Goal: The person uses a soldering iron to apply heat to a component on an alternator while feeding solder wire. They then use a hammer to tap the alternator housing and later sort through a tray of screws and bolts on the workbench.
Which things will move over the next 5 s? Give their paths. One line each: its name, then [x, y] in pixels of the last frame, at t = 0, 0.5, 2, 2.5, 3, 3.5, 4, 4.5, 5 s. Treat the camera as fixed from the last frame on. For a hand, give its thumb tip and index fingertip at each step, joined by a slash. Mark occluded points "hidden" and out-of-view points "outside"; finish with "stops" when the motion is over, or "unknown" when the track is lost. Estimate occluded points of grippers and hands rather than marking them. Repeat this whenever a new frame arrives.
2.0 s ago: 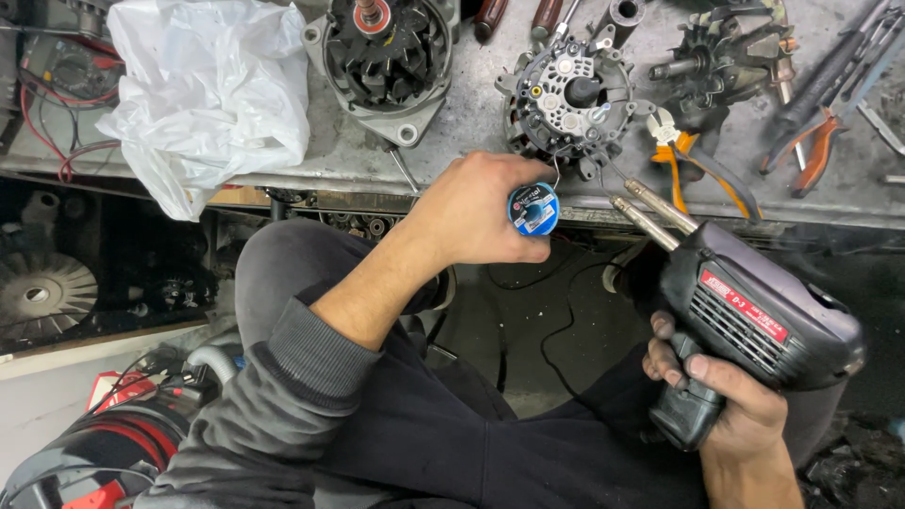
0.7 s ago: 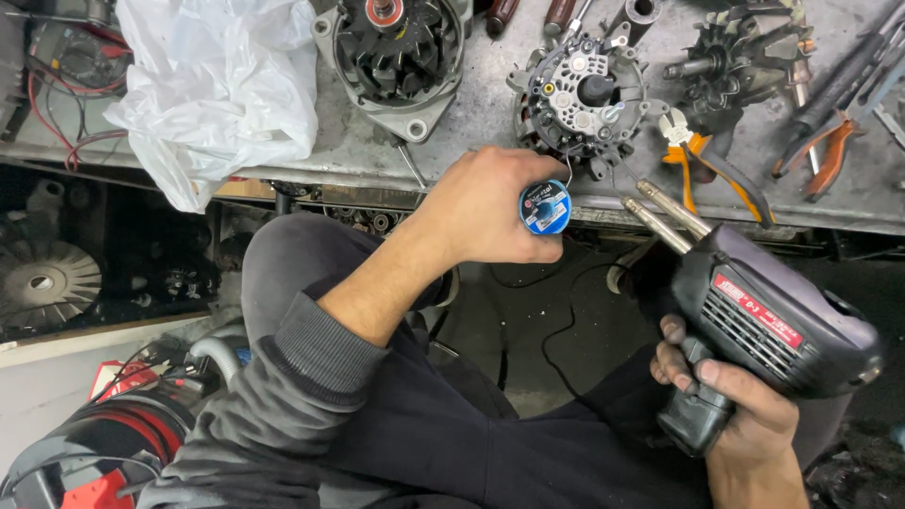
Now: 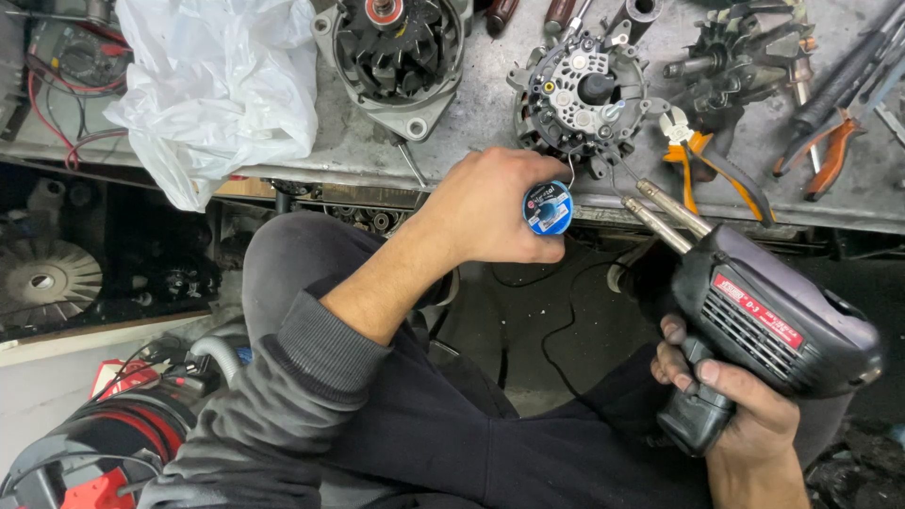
right hand: [713, 372]/[691, 303] [712, 374]/[694, 306] [712, 368]/[682, 322] [711, 368]/[689, 306] [708, 368]/[686, 289] [708, 366]/[684, 308] [704, 365]/[683, 287] [706, 365]/[680, 294] [703, 364]/[681, 305]

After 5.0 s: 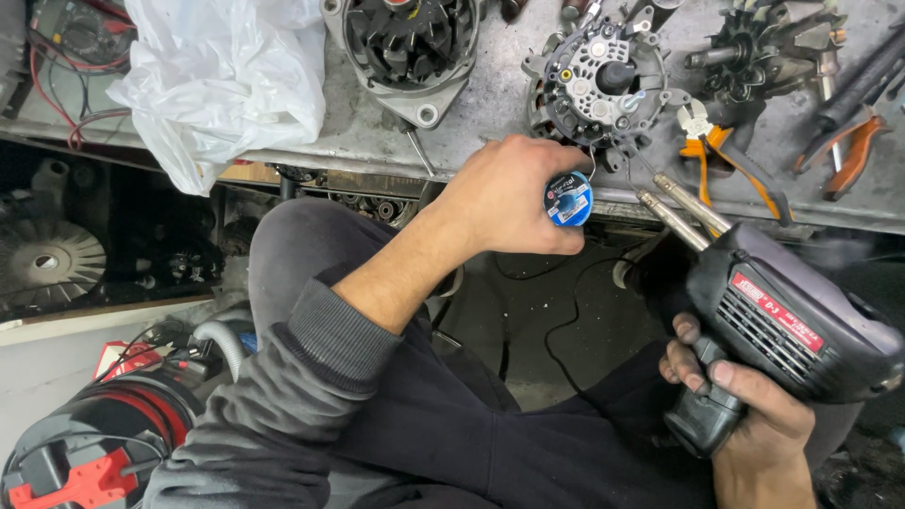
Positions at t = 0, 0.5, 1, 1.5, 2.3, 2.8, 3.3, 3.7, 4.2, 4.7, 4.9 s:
blue solder wire spool: [568, 199] [557, 149] [538, 100] [514, 92] [505, 126] [528, 133] [565, 126] stops
black soldering gun: [782, 317] [809, 321] [861, 336] [885, 341] [851, 378] [868, 378] [857, 375] [872, 397] [893, 413] outside outside
left hand: [573, 239]/[585, 169] [579, 190]/[585, 128] [533, 63]/[539, 10] [545, 101]/[512, 10] [518, 145]/[493, 110] [523, 158]/[489, 129] [558, 240]/[575, 180] [544, 253]/[565, 189] [588, 268]/[610, 195] [618, 265]/[624, 179] [618, 270]/[630, 184]
right hand: [729, 373]/[708, 311] [754, 388]/[716, 298] [794, 398]/[773, 305] [820, 403]/[799, 297] [753, 415]/[742, 323] [769, 418]/[759, 322] [761, 417]/[744, 335] [761, 427]/[750, 355] [733, 386]/[883, 371] outside outside

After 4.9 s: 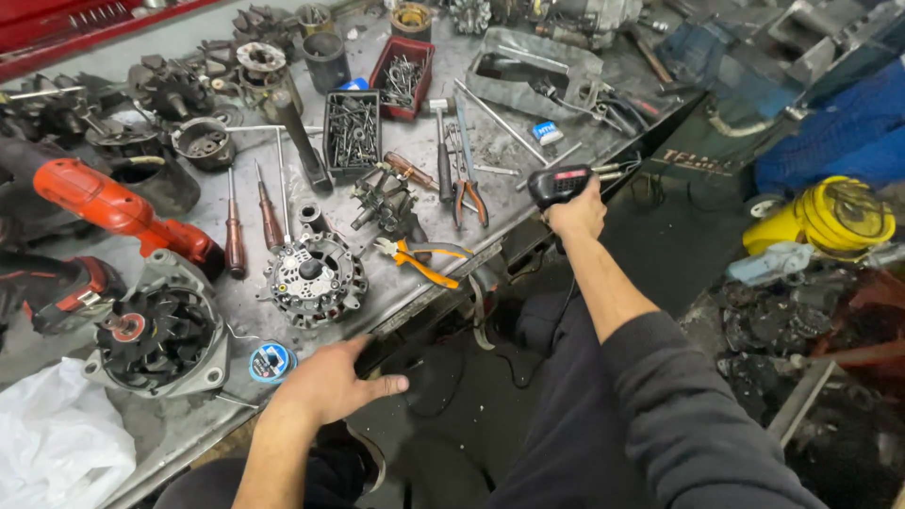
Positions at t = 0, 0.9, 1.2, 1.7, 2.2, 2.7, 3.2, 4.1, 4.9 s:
black soldering gun: [563, 184] [545, 169] [536, 166] [508, 173] stops
left hand: [402, 390]/[368, 339] [395, 414]/[364, 352] [381, 426]/[352, 366] [290, 374]/[257, 338] [280, 354]/[205, 267] [278, 372]/[228, 294] [271, 379]/[240, 316] [270, 321]/[255, 315] [258, 313]/[246, 302]
right hand: [547, 211]/[591, 173] [521, 194]/[573, 168] [499, 181]/[563, 172] [430, 252]/[461, 224] [413, 254]/[435, 227] [407, 254]/[432, 231] [404, 248]/[423, 213] [375, 276]/[378, 247] [429, 294]/[416, 263]

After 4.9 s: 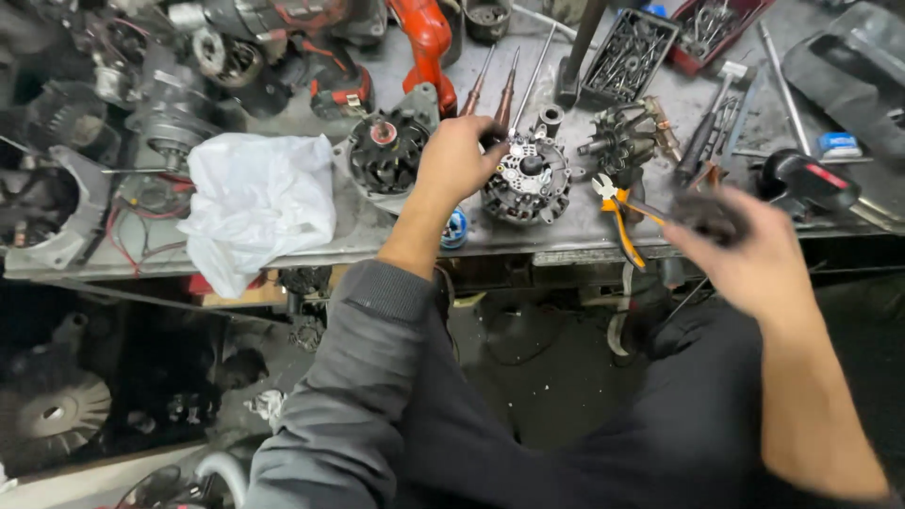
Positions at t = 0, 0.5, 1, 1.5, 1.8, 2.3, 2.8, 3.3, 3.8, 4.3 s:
blue solder wire spool: [452, 228] [452, 228] [452, 228] [432, 237] [472, 277] [694, 133] [683, 105] [661, 137] stops
small black-handled screwdriver: [400, 225] [400, 225] [400, 225] [400, 225] [400, 225] [400, 225] [459, 155] [563, 31] outside outside
left hand: [507, 149]/[502, 135] [473, 376]/[461, 364] [404, 364]/[394, 354] [384, 236]/[358, 234] [374, 228]/[352, 230] [385, 224]/[359, 231] unknown
right hand: [671, 234]/[679, 200] [685, 420]/[690, 390] [487, 324]/[509, 279] [425, 259]/[453, 229] [461, 288]/[483, 256] [674, 125]/[728, 133] [666, 107]/[709, 107] [691, 244]/[720, 206] [466, 132]/[439, 105] [432, 250]/[427, 196]

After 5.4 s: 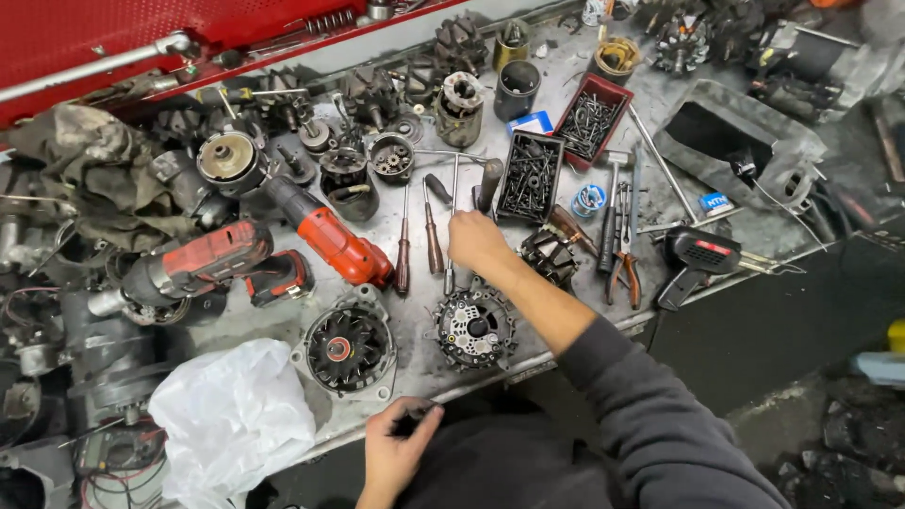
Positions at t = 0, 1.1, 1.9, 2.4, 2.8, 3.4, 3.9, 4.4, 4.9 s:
alternator rear housing with rectifier and stator: [474, 329] [475, 347] [462, 379] [423, 486] [430, 478] [478, 504] [538, 496] [547, 496] [520, 495]
alternator front housing with black rotor: [346, 349] [346, 349] [346, 349] [346, 349] [346, 349] [346, 349] [313, 391] [363, 399] [391, 386]
small black-handled screwdriver: [441, 192] [426, 232] stops
left hand: [436, 414]/[428, 410] [455, 378]/[432, 363] [413, 373]/[422, 367] [387, 432]/[434, 427] [353, 453]/[405, 442] [368, 426]/[381, 431] [375, 407]/[388, 400] [438, 417]/[448, 420] [464, 414]/[492, 424]
right hand: [462, 245]/[465, 240] [501, 347]/[513, 322] [516, 369]/[522, 359] [478, 451]/[483, 432] [434, 495]/[422, 450] [424, 503]/[405, 462] outside/[469, 473] outside/[479, 499] [434, 499]/[430, 446]

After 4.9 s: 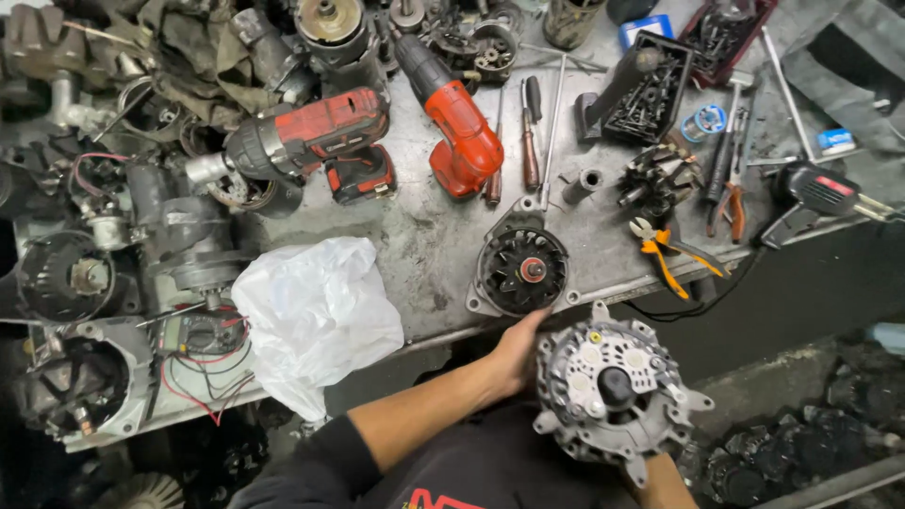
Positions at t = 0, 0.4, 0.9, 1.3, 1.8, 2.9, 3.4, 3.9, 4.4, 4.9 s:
alternator rear housing with rectifier and stator: [612, 392] [554, 349] [505, 362] [550, 282] [530, 287] [523, 287] [523, 286] [527, 302] [517, 292] [524, 294]
alternator front housing with black rotor: [523, 269] [518, 246] stops
left hand: [548, 310]/[572, 324] [460, 321]/[520, 303] [422, 357]/[475, 313] [497, 299]/[493, 235] [476, 285]/[480, 248] [467, 262]/[474, 256] [469, 260]/[477, 252] [479, 262]/[484, 253] [512, 347]/[467, 260] [512, 351]/[475, 254]
right hand: [519, 383]/[517, 336] [516, 383]/[515, 337] [593, 360]/[579, 312] [635, 279]/[592, 242] [587, 294]/[561, 247] [543, 228]/[527, 235] [559, 234]/[546, 242] [558, 221]/[564, 246] [559, 274]/[564, 256] [561, 346]/[559, 254]

